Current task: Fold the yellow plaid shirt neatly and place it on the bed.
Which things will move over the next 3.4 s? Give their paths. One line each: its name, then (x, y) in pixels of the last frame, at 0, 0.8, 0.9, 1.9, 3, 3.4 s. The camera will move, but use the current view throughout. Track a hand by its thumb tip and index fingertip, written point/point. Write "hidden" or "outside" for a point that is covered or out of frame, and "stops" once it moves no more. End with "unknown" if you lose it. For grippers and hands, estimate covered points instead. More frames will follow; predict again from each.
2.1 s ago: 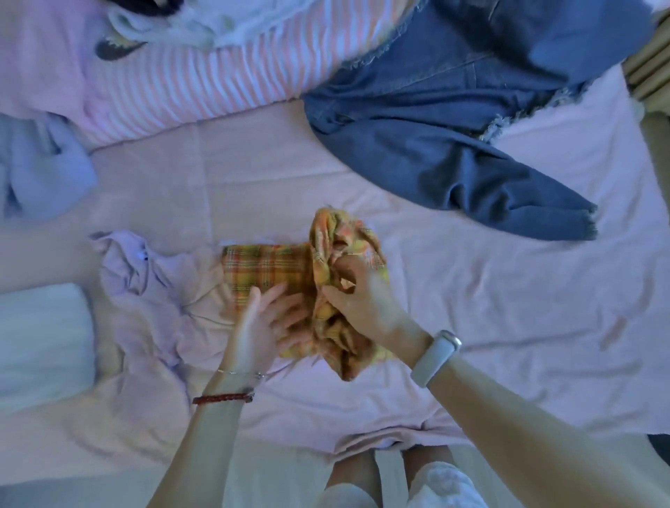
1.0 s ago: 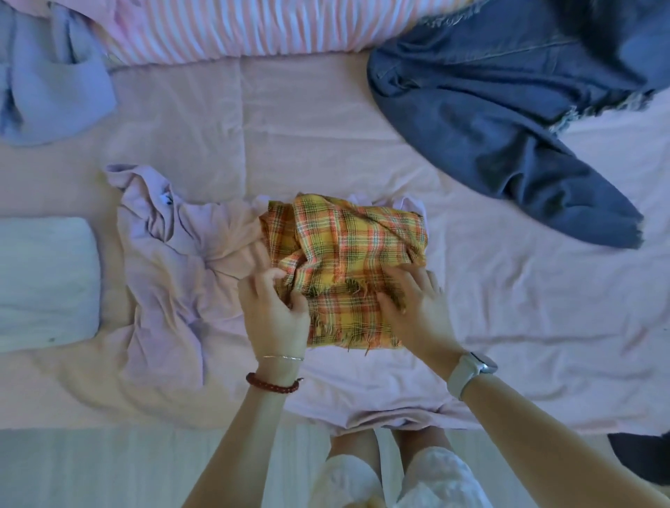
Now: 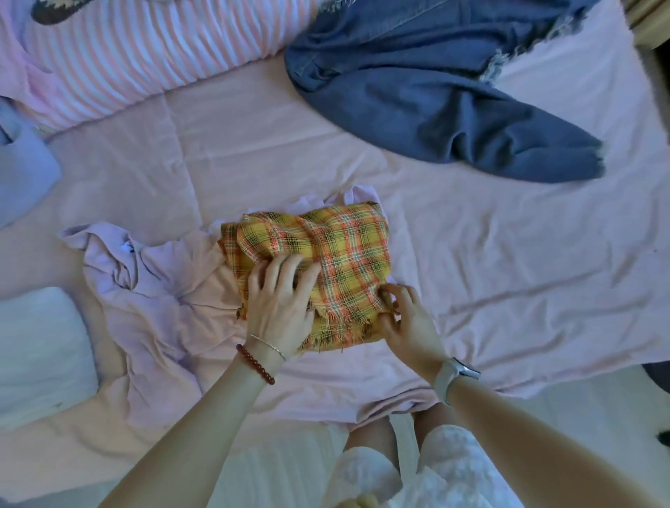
yellow plaid shirt: (319, 272) (312, 276) (315, 278) (303, 274) (302, 278) (301, 280)
right hand: (383, 311)/(381, 287) (389, 316)/(390, 315) (377, 287)/(374, 279) (343, 324)/(325, 289) (350, 320)/(345, 316) (343, 328)/(341, 324)

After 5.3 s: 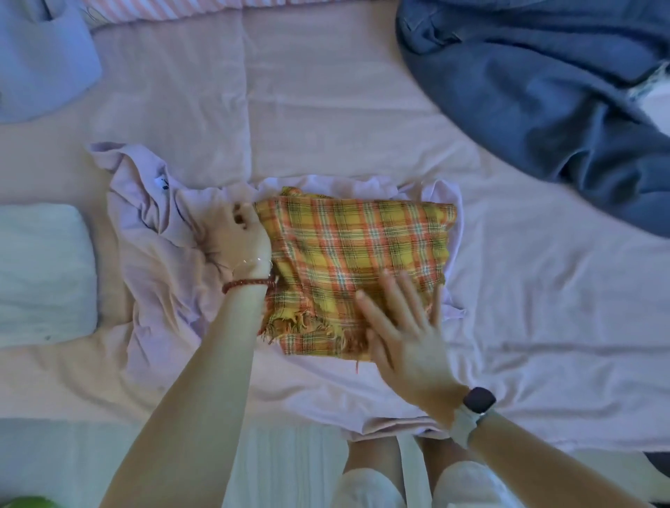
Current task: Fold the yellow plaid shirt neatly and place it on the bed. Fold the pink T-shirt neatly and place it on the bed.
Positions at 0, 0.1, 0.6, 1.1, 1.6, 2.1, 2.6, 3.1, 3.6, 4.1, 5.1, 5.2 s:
yellow plaid shirt: (351, 270) (356, 277) (358, 276) (362, 276) (384, 373) outside outside outside outside stops
pink T-shirt: (183, 267) (183, 267) (183, 267) (183, 267) (183, 267) (183, 267) (183, 267) (183, 267) (183, 267) (201, 274) hidden hidden
right hand: (370, 317)/(359, 286) (390, 284)/(384, 248) (380, 245)/(384, 212) (409, 273)/(426, 271) (452, 336)/(463, 293) (62, 486)/(104, 376) outside outside (29, 274)/(26, 248) (157, 236)/(160, 240) unknown

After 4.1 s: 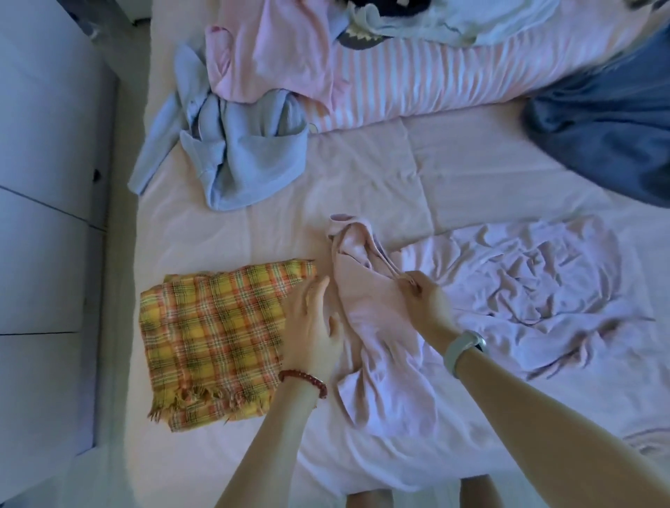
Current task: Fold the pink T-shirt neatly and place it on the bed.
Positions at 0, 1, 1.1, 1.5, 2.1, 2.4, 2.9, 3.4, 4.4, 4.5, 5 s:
pink T-shirt: (471, 304) outside outside outside outside outside outside outside outside outside (532, 272)

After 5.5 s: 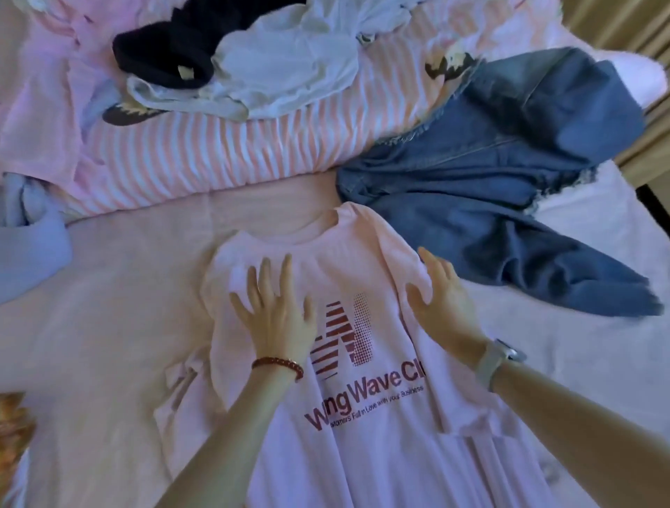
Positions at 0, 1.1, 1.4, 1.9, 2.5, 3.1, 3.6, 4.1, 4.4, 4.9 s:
pink T-shirt: (351, 382) (405, 318) (426, 319) (486, 345) (456, 388) (389, 393) (358, 397) (336, 407) (334, 407) (293, 440)
left hand: (304, 302)/(285, 264) (467, 255)/(449, 224) (522, 257)/(509, 233) (549, 216)/(545, 220) (455, 216)/(447, 217) (198, 398)/(153, 403) (48, 411)/(32, 413) (75, 380)/(73, 360) (86, 382)/(78, 367) (68, 350)/(67, 344)
right hand: (410, 283)/(421, 247) (580, 216)/(584, 208) (564, 284)/(577, 288) (595, 298)/(591, 301) (496, 303)/(479, 279) (296, 404)/(277, 369) (243, 440)/(229, 412) outside/(120, 503) (130, 503)/(118, 492) (129, 499)/(145, 502)

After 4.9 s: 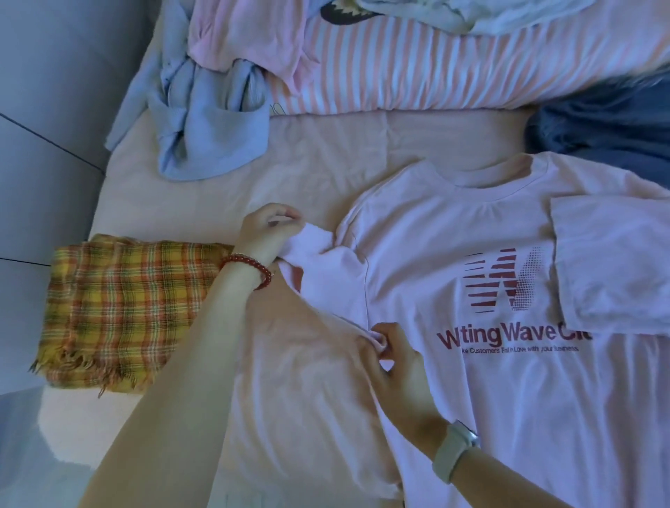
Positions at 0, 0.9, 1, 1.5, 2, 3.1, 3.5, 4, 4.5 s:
pink T-shirt: (508, 340) (527, 331) (527, 333) (525, 338) (534, 339) (522, 310) (539, 304) (587, 401) (545, 422)
left hand: (301, 220)/(301, 215) (418, 216)/(412, 208) (435, 235)/(431, 210) (469, 304)/(449, 273) (562, 248)/(560, 212) (440, 201)/(411, 162) (452, 164)/(441, 162) (490, 322)/(491, 316) (488, 479)/(473, 436)
right hand: (362, 340)/(368, 347) (510, 335)/(511, 339) (538, 326)/(532, 315) (583, 312)/(573, 275) (594, 309)/(584, 279) (559, 202)/(562, 173) (595, 154)/(588, 158) outside (658, 450)/(641, 410)

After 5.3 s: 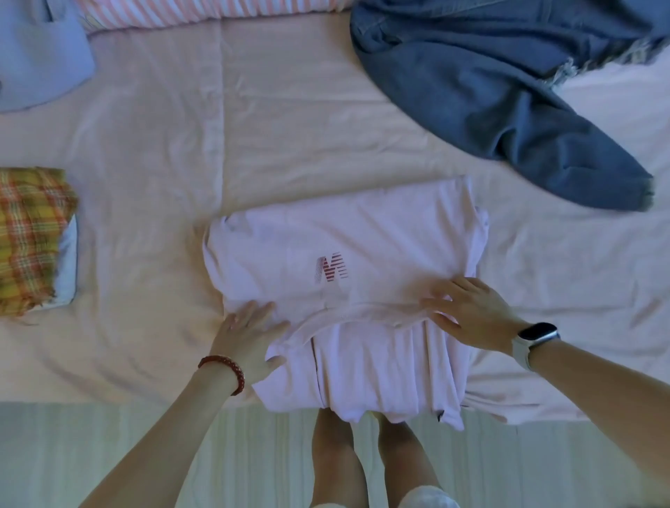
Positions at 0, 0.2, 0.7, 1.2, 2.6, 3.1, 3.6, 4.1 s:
pink T-shirt: (351, 299) (351, 297) (350, 288) (338, 230) (340, 237) (343, 242) (331, 244) (332, 243)
left hand: (283, 348)/(286, 321) (264, 256)/(261, 234) (261, 223)/(239, 217) (252, 138)/(225, 96) (188, 341)/(197, 357) (202, 351)/(191, 363) (248, 382)/(232, 342) (378, 399)/(390, 349)
right hand: (435, 305)/(425, 301) (436, 226)/(426, 212) (436, 185)/(435, 175) (401, 132)/(399, 89) (320, 356)/(293, 318) (323, 361)/(299, 321) (397, 362)/(388, 341) (451, 329)/(455, 335)

